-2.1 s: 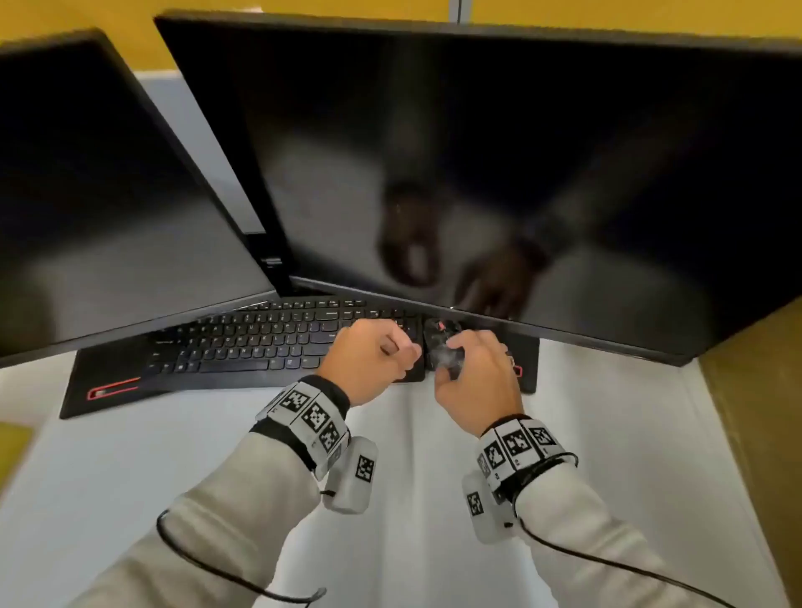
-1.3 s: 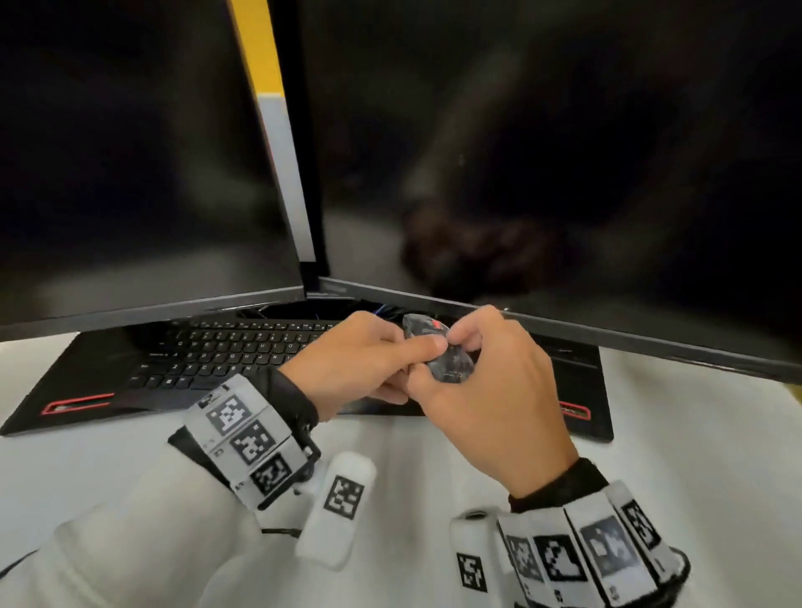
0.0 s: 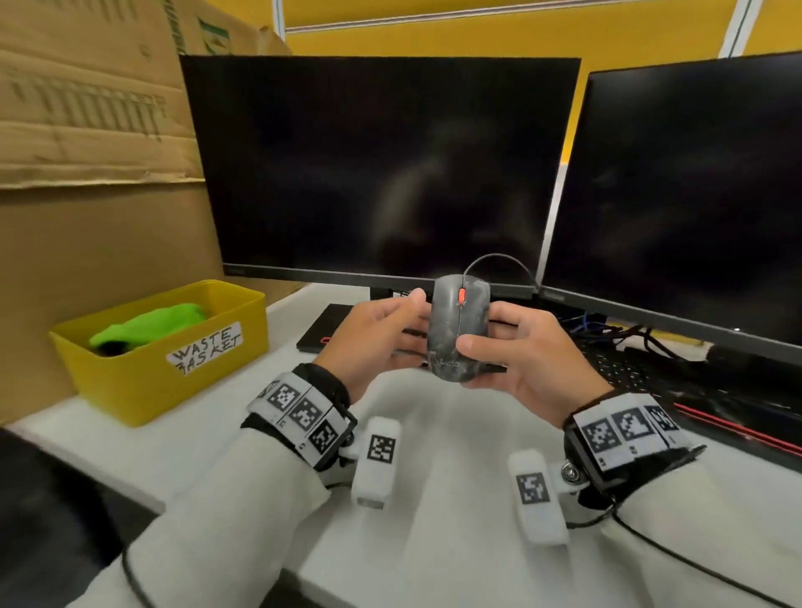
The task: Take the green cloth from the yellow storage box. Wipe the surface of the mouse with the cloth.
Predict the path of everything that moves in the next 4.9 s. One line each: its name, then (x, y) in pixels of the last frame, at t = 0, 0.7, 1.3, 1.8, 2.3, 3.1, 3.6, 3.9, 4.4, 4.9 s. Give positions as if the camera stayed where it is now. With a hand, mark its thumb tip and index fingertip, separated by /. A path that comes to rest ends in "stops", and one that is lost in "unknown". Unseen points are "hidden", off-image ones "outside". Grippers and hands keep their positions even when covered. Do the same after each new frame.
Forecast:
dark gray wired mouse: (457, 327) (272, 333) (318, 319) (510, 279) (588, 312) (607, 328) (613, 334) (609, 336) (600, 339) (585, 347)
green cloth: (149, 326) (163, 323) (173, 277) (422, 302) (520, 362) (517, 392) (527, 372) (531, 373) (541, 370) (548, 366)
left hand: (422, 293)/(445, 317) (177, 316)/(185, 295) (200, 197)/(164, 228) (436, 220)/(390, 260) (524, 328)/(512, 305) (528, 359)/(508, 359) (529, 304)/(512, 323) (550, 296)/(515, 337) (555, 319)/(564, 295) (557, 320)/(546, 305)
right hand: (460, 345)/(458, 322) (271, 354)/(278, 339) (316, 338)/(320, 321) (510, 297)/(508, 279) (586, 328)/(586, 310) (623, 349)/(589, 328) (638, 332)/(592, 320) (634, 331)/(586, 322) (621, 332)/(576, 324) (599, 339)/(552, 330)

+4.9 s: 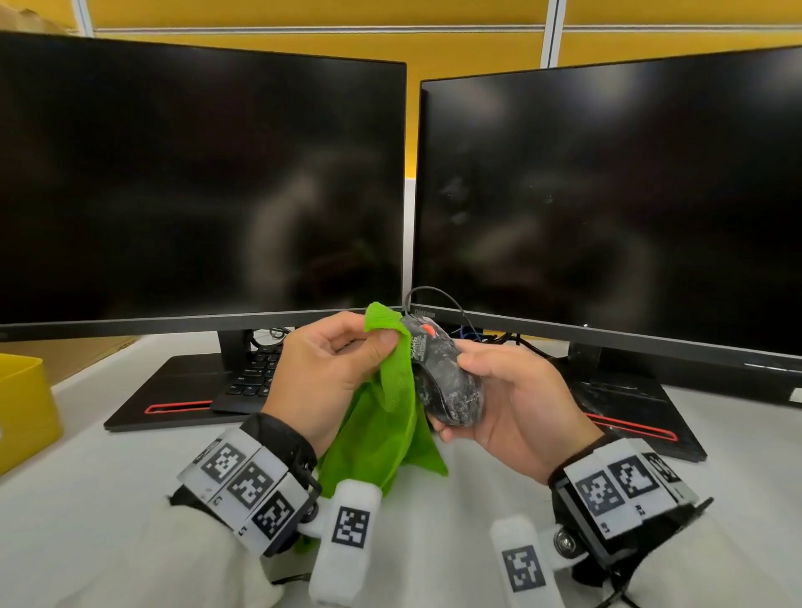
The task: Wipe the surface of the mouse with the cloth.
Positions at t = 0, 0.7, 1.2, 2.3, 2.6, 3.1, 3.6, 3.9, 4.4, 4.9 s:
dark gray wired mouse: (444, 371) (434, 365) (432, 371) (438, 364) (441, 365) (443, 364) (431, 362) (434, 364) (429, 371) (427, 374)
left hand: (407, 346)/(396, 329) (397, 336)/(394, 320) (385, 340)/(389, 323) (406, 359)/(398, 316) (411, 361)/(397, 327) (422, 357)/(398, 330) (377, 320)/(387, 314) (395, 344)/(396, 326) (391, 353)/(395, 338) (388, 350)/(392, 344)
right hand: (454, 360)/(410, 356) (448, 358)/(406, 343) (446, 365)/(405, 351) (453, 359)/(411, 348) (450, 356)/(411, 350) (450, 352)/(415, 347) (451, 362)/(418, 331) (445, 370)/(419, 325) (437, 379)/(409, 331) (435, 380)/(407, 334)

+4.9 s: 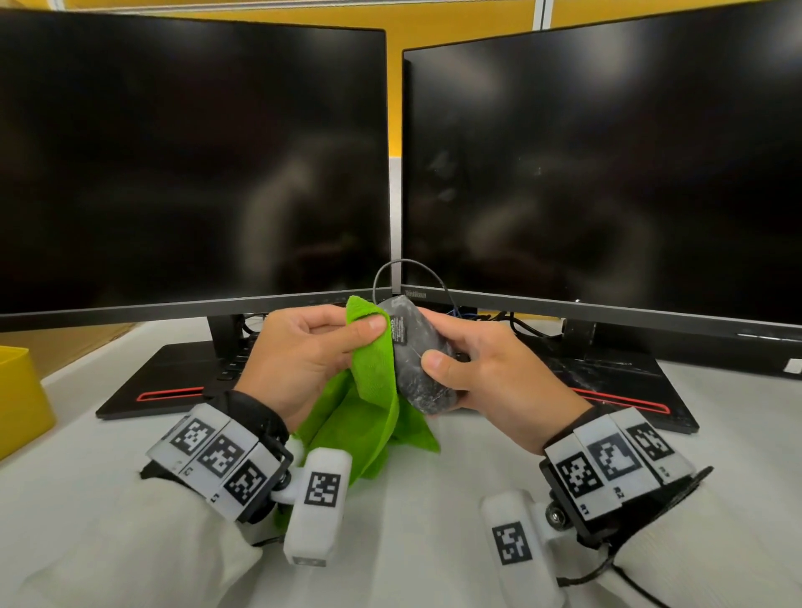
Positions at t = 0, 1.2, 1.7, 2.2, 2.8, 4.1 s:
dark gray wired mouse: (416, 352) (418, 357) (424, 335) (418, 345) stops
left hand: (374, 328)/(381, 323) (393, 330)/(377, 328) (373, 319)/(374, 299) (395, 329)/(396, 312) (405, 323)/(395, 316) (407, 338)/(399, 316)
right hand: (424, 358)/(395, 312) (419, 360)/(396, 312) (437, 341)/(411, 298) (421, 352)/(394, 304) stops

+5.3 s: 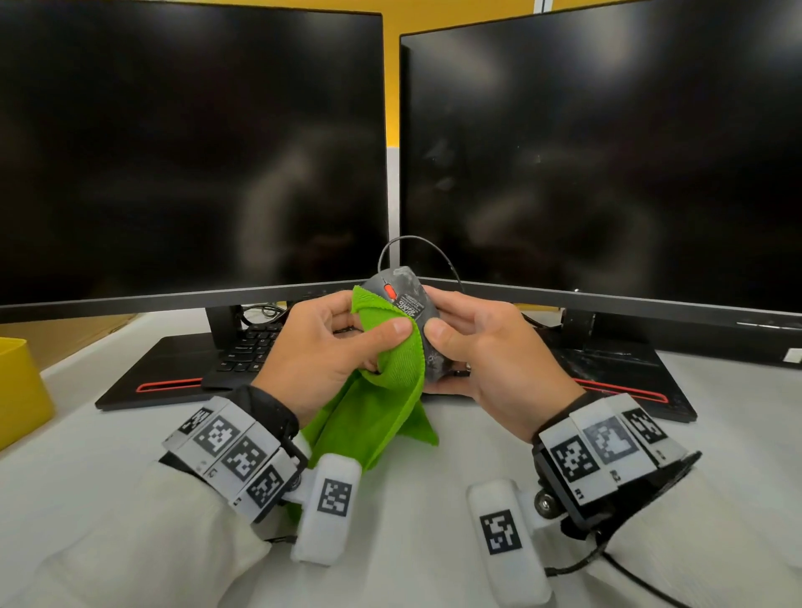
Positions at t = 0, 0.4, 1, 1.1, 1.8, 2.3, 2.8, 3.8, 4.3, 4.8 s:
left hand: (404, 326)/(400, 309) (411, 338)/(398, 307) (402, 329)/(397, 300) (387, 324)/(392, 298) (397, 308)/(397, 300) (431, 370)/(412, 303) (412, 323)/(409, 305) (418, 336)/(413, 304) (425, 370)/(409, 301) (409, 337)/(381, 294)
right hand: (429, 325)/(408, 290) (429, 322)/(407, 287) (435, 317)/(411, 284) (439, 314)/(412, 286) (438, 304)/(402, 294) (444, 305)/(403, 303) (436, 305)/(404, 297) (433, 309)/(416, 295) (447, 301)/(421, 308) (439, 306)/(414, 313)

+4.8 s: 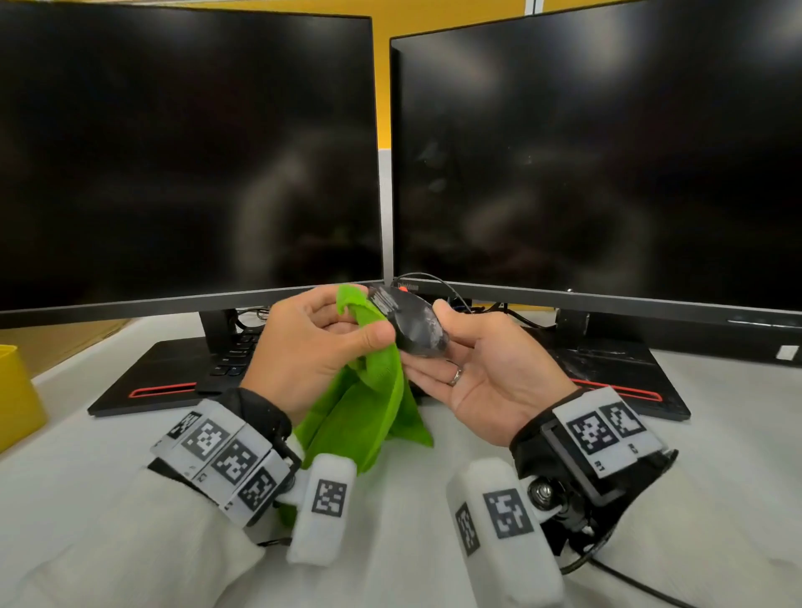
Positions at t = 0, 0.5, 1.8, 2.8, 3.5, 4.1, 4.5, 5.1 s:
dark gray wired mouse: (411, 320) (417, 313) (373, 300) (373, 314) (390, 329) (396, 339) stops
green cloth: (365, 392) (371, 397) (383, 407) (424, 362) (422, 390) (431, 389) (429, 396) (427, 398)
left hand: (401, 339)/(374, 297) (405, 339)/(364, 266) (369, 278)/(400, 277) (382, 303)/(401, 308) (404, 327)/(418, 316) (409, 347)/(423, 333) (413, 350)/(425, 339) (415, 348)/(425, 339)
right hand: (432, 308)/(407, 315) (440, 302)/(418, 304) (394, 369)/(405, 347) (467, 337)/(427, 290) (427, 287)/(415, 282) (425, 316)/(418, 302) (431, 318)/(419, 312) (419, 329)/(414, 298)

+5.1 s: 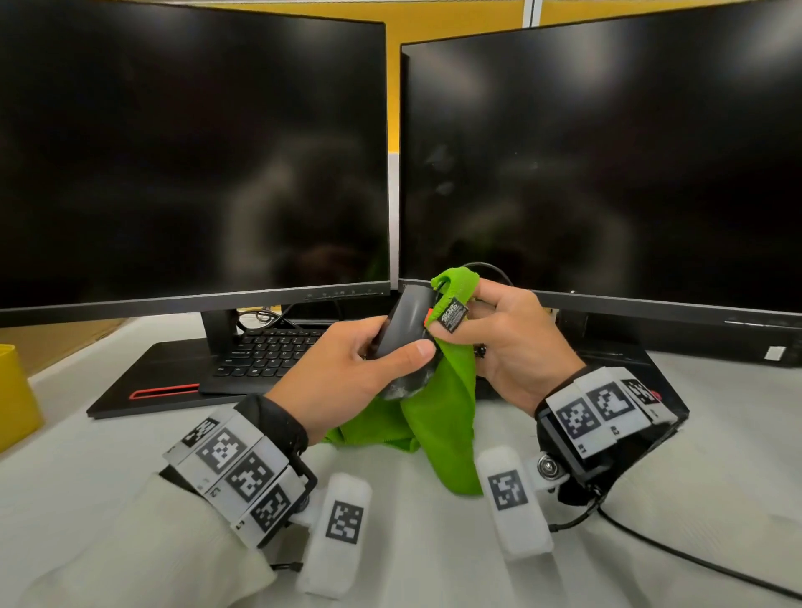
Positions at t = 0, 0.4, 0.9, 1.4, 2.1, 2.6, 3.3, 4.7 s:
dark gray wired mouse: (406, 340) (409, 344) (406, 350) (408, 339) (405, 344) (404, 339) (399, 322) (401, 311)
green cloth: (439, 396) (438, 405) (437, 403) (438, 394) (440, 398) (438, 400) (428, 394) (422, 404)
left hand: (429, 346)/(437, 338) (434, 351)/(439, 346) (434, 360)/(439, 354) (422, 347)/(433, 335) (411, 336)/(430, 340) (393, 308)/(430, 325) (379, 298)/(419, 309) (388, 295)/(428, 312)
right hand: (431, 327)/(426, 298) (433, 313)/(431, 301) (417, 342)/(422, 305) (441, 297)/(429, 296) (416, 331)/(417, 307) (415, 314)/(418, 307) (411, 349)/(423, 307) (400, 347)/(416, 305)

